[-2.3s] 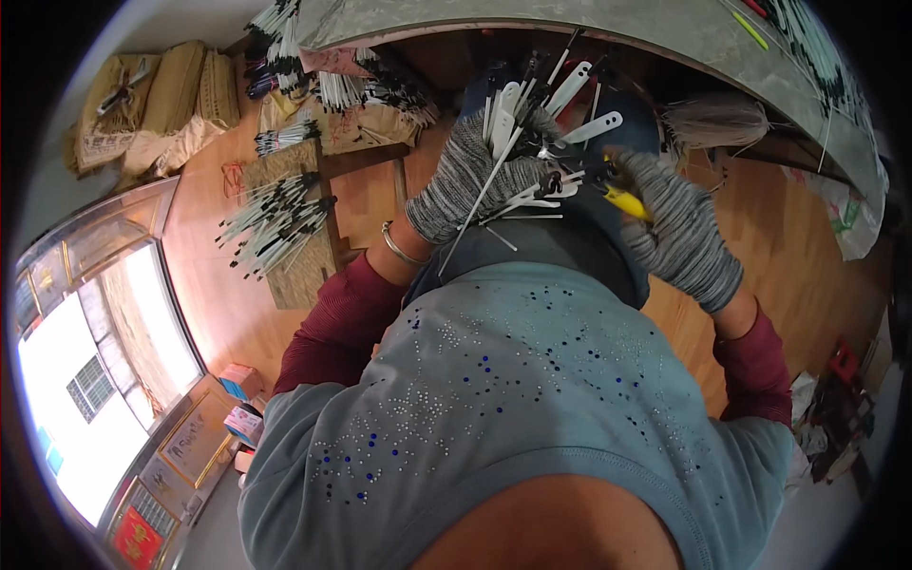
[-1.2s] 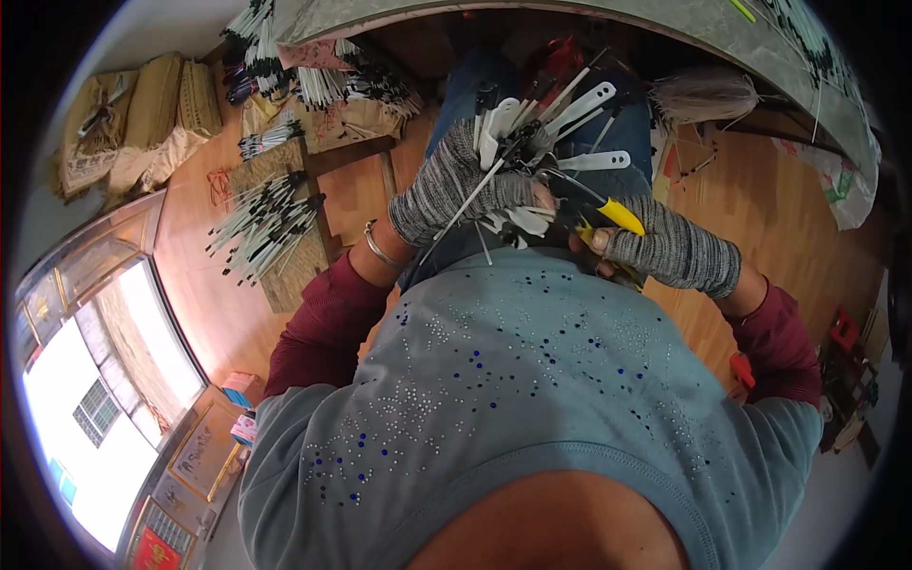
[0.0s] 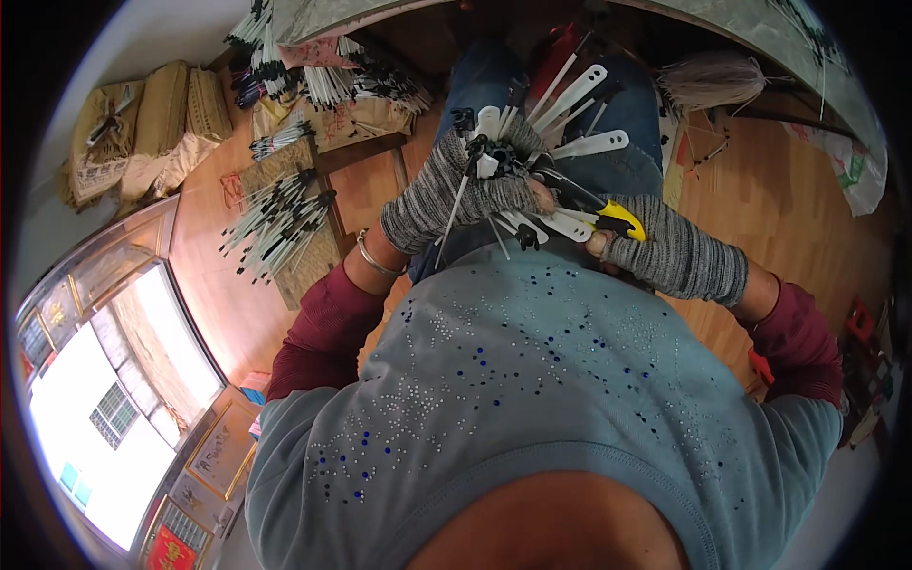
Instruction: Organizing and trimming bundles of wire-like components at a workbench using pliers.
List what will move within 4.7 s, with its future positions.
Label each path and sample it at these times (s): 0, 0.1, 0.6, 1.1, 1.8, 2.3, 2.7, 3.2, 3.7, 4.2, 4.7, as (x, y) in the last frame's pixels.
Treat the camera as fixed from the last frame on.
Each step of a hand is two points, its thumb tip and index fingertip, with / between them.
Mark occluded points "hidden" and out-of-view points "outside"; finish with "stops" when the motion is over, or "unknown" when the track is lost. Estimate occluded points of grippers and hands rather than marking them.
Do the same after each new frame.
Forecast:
yellow-handled pliers: (593, 209) (594, 211) (612, 225) (602, 210) (593, 185) (600, 197) (598, 193) (579, 154) outside outside outside
white umbrella ribs joined to a black hub: (516, 157) (517, 159) (532, 179) (531, 162) (522, 141) (535, 146) (548, 146) (269, 234) (236, 277) (233, 208) (233, 208)
left hand: (547, 213)/(550, 169) (550, 219)/(552, 173) (538, 224)/(546, 191) (552, 225)/(557, 198) (552, 210)/(556, 165) (539, 192)/(542, 169) (541, 184)/(547, 160) (258, 224)/(272, 193) (295, 265)/(285, 257) (208, 264)/(221, 275) (191, 56)/(168, 58)
right hand: (599, 255)/(603, 259) (601, 256)/(604, 259) (619, 271)/(620, 252) (609, 257)/(614, 241) (601, 236)/(603, 207) (605, 251)/(606, 224) (600, 242)/(605, 210) (589, 219)/(592, 211) (617, 23)/outside outside unknown

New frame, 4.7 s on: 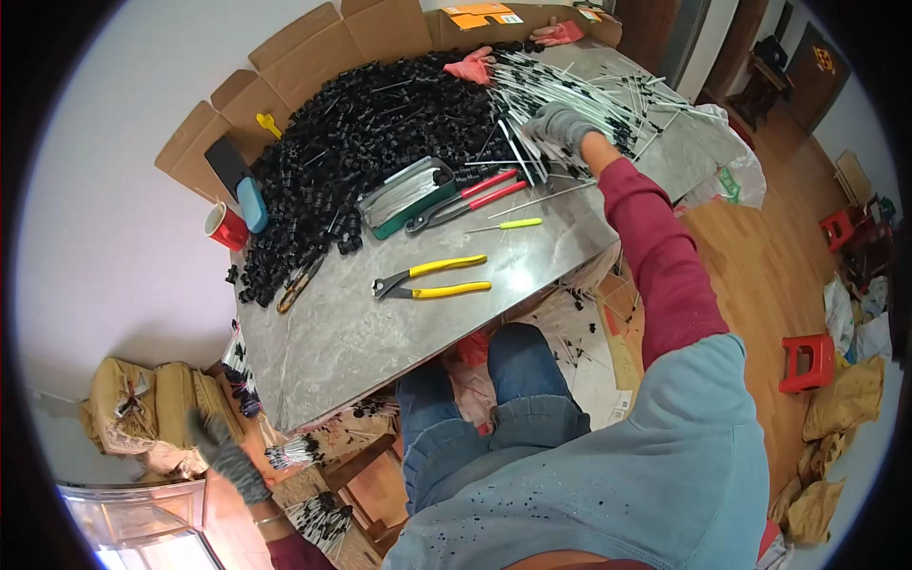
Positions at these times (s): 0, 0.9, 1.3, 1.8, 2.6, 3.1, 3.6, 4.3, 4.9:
bunch of loose black-tipped white ribs: (524, 148) (457, 250) (475, 241) (466, 226) (411, 284) (357, 256) (391, 257) (400, 293) (536, 266)
left hand: (223, 434)/(205, 427) (428, 249)/(454, 247) (459, 231)/(479, 231) (466, 208)/(475, 208) (394, 255)/(405, 259) (346, 216)/(361, 235) (360, 217)/(383, 242) (371, 257)/(410, 255) (551, 230)/(555, 243)
right hand: (532, 142)/(552, 135) (594, 146)/(606, 148) (582, 186)/(586, 192) (562, 178)/(560, 173) (516, 186)/(515, 201) (470, 271)/(470, 261) (535, 203)/(531, 190) (695, 66)/(696, 55) (582, 271)/(562, 276)

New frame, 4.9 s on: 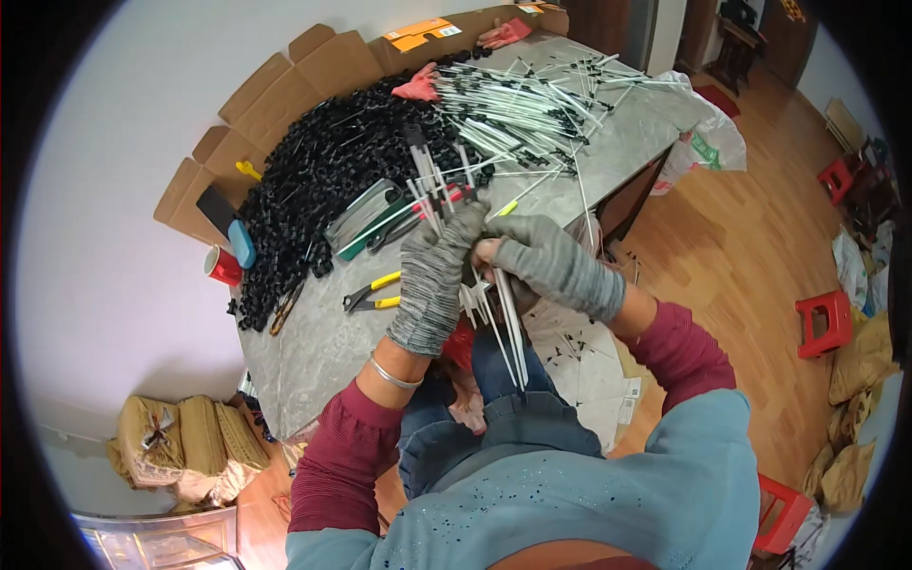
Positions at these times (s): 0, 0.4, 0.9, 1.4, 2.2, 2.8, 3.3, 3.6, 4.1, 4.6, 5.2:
bunch of loose black-tipped white ribs: (463, 256) (438, 236) (512, 215) (453, 183) (522, 144) (411, 228) (429, 145) (369, 130) (423, 96) (363, 122) (383, 143)
left hand: (469, 221)/(485, 233) (410, 200)/(449, 216) (529, 215)/(548, 237) (453, 143)/(467, 138) (523, 113)/(540, 121) (378, 200)/(410, 180) (425, 108)/(424, 107) (373, 96)/(369, 96) (424, 64)/(434, 69) (353, 77)/(361, 82) (352, 85)/(379, 74)
right hand: (503, 253)/(491, 261) (559, 153)/(532, 149) (539, 162)/(520, 180) (592, 140)/(600, 140) (612, 220)/(612, 233) (597, 97)/(605, 99) (552, 92)/(550, 95) (541, 99)/(531, 108) (538, 101)/(527, 108) (623, 68)/(612, 71) (603, 128)/(598, 124)

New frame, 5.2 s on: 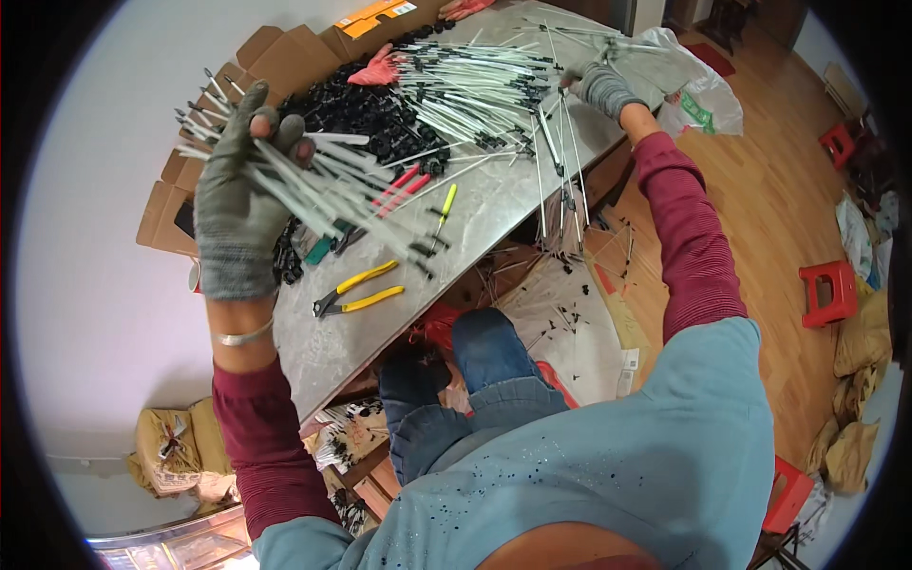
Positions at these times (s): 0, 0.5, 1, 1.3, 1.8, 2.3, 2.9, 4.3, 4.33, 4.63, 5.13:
yellow-handled pliers: (356, 291) (356, 291) (356, 291) (356, 291) (356, 291) (356, 291) (356, 291) (356, 291) (356, 291) (356, 291) (333, 310)
bunch of loose black-tipped white ribs: (292, 171) (294, 302) (367, 265) (347, 254) (305, 264) (279, 293) (250, 324) (231, 288) (230, 286) (242, 299) (217, 441)
left hand: (248, 121)/(275, 98) (254, 282)/(279, 243) (382, 246)/(401, 215) (361, 230)/(378, 222) (274, 234)/(306, 241) (258, 262)/(288, 246) (253, 308)/(264, 271) (224, 264)/(227, 245) (225, 258)/(228, 241) (234, 267)/(243, 256) (220, 438)/(231, 409)
right hand: (573, 95)/(568, 90) (626, 134)/(623, 125) (624, 257)/(618, 240) (484, 317)/(485, 303) (420, 306)/(424, 294) (459, 137)/(476, 126) (461, 108)/(478, 101) (436, 142)/(436, 147) (423, 170)/(424, 174) (364, 287)/(367, 289) (359, 314)/(352, 293)

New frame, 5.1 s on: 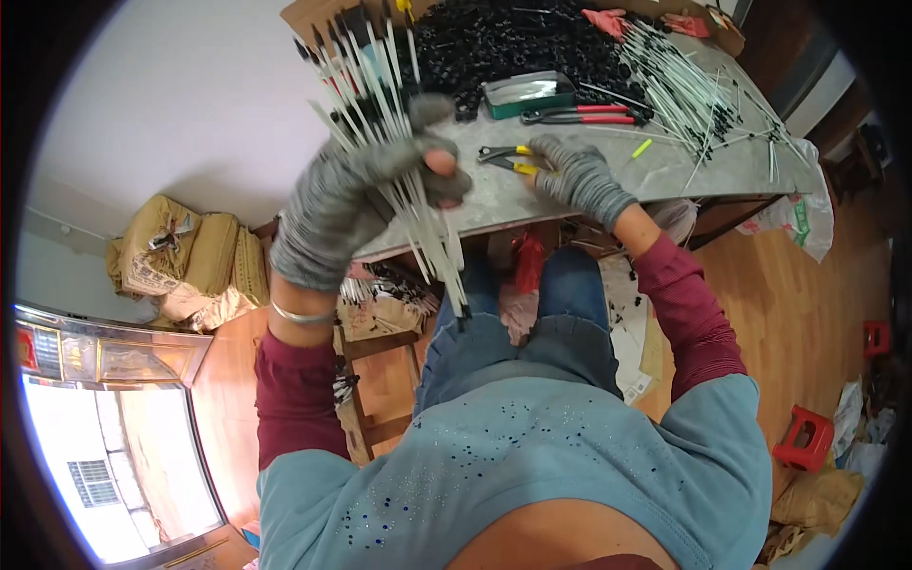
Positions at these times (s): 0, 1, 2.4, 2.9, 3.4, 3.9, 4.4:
yellow-handled pliers: (519, 160) (583, 157) stops
bunch of loose black-tipped white ribs: (396, 164) (440, 142) (523, 270) (463, 192) (463, 157) (439, 134) (434, 205)
left hand: (424, 156)/(457, 141) (510, 180)/(527, 158) (539, 310)/(562, 283) (503, 220)/(522, 183) (476, 155)/(497, 116) (464, 118)/(473, 89) (480, 261)/(485, 241)
right hand: (550, 176)/(551, 157) (635, 27)/(588, 11) (571, 143)/(524, 144) (587, 136)/(533, 131) (574, 153)/(529, 150) (543, 234)/(479, 247) (544, 218)/(488, 237)

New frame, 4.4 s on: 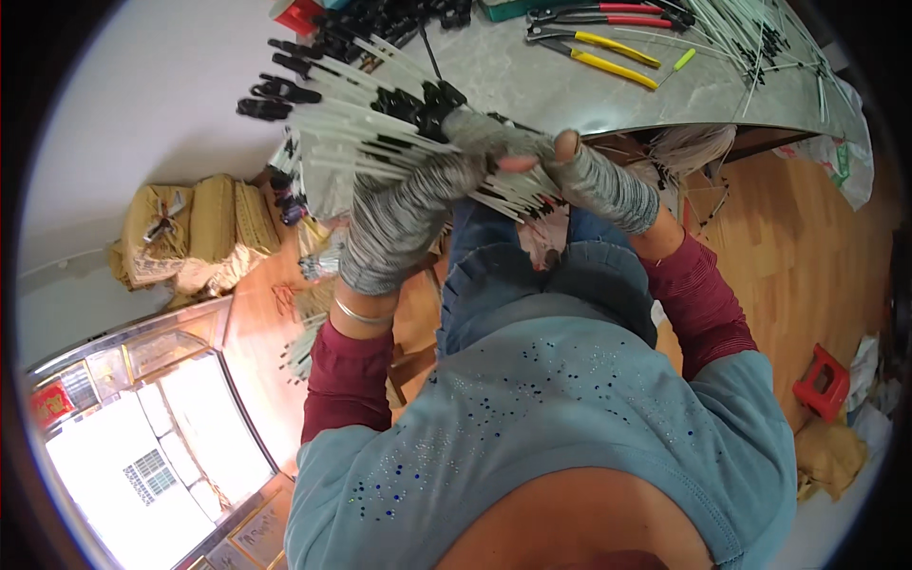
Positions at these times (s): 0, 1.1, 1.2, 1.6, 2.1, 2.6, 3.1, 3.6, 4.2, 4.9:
bunch of loose black-tipped white ribs: (416, 135) (565, 320) (568, 325) (576, 329) (584, 333) (531, 181) (513, 153) (496, 158) (484, 159) (482, 154)
thin metal wire: hidden hidden hidden hidden hidden hidden hidden outside outside (492, 59)
left hand: (488, 204)/(493, 175) (571, 343)/(590, 321) (572, 345)/(593, 323) (577, 346)/(603, 325) (588, 353)/(612, 333) (574, 249)/(591, 224) (555, 208)/(563, 186) (537, 175)/(547, 155) (527, 182)/(535, 161) (524, 178)/(530, 157)
right hand: (570, 140)/(496, 162) (613, 258)/(596, 227) (607, 247)/(585, 232) (571, 245)/(546, 223) (573, 264)/(542, 211) (554, 109)/(540, 68) (477, 119)/(447, 92) outside (532, 3)/(526, 3) (519, 73)/(514, 54)

